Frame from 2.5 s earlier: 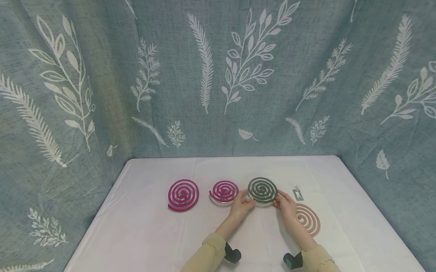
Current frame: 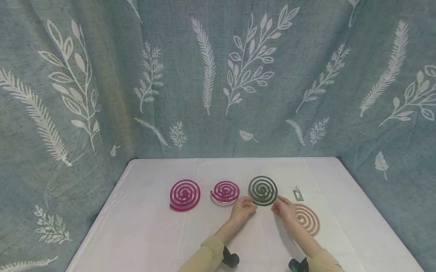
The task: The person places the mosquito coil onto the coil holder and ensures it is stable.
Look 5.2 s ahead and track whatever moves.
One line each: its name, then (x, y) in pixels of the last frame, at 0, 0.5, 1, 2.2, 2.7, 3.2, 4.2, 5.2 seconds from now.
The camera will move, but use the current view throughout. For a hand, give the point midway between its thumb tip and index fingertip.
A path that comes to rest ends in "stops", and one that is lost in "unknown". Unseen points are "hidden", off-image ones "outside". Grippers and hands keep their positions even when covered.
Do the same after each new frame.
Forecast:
tan mosquito coil: (303, 220) (303, 220) (303, 220) (303, 220) (303, 220) (302, 218) (291, 206) (288, 192)
left hand: (245, 201) (247, 201) (259, 203) (279, 228) (283, 223) (283, 218) (270, 204) (266, 196)
right hand: (267, 198) (273, 197) (287, 198) (302, 206) (301, 207) (301, 207) (292, 201) (290, 191)

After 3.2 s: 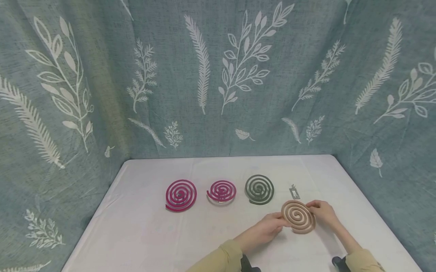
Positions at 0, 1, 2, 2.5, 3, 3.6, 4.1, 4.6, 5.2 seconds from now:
tan mosquito coil: (298, 216) (288, 205) (284, 190) (288, 190) (290, 190) (295, 189) stops
left hand: (280, 217) (266, 203) (262, 195) (266, 195) (269, 198) (274, 198) (275, 194) stops
right hand: (297, 205) (288, 199) (286, 190) (289, 192) (293, 192) (296, 192) (297, 191) stops

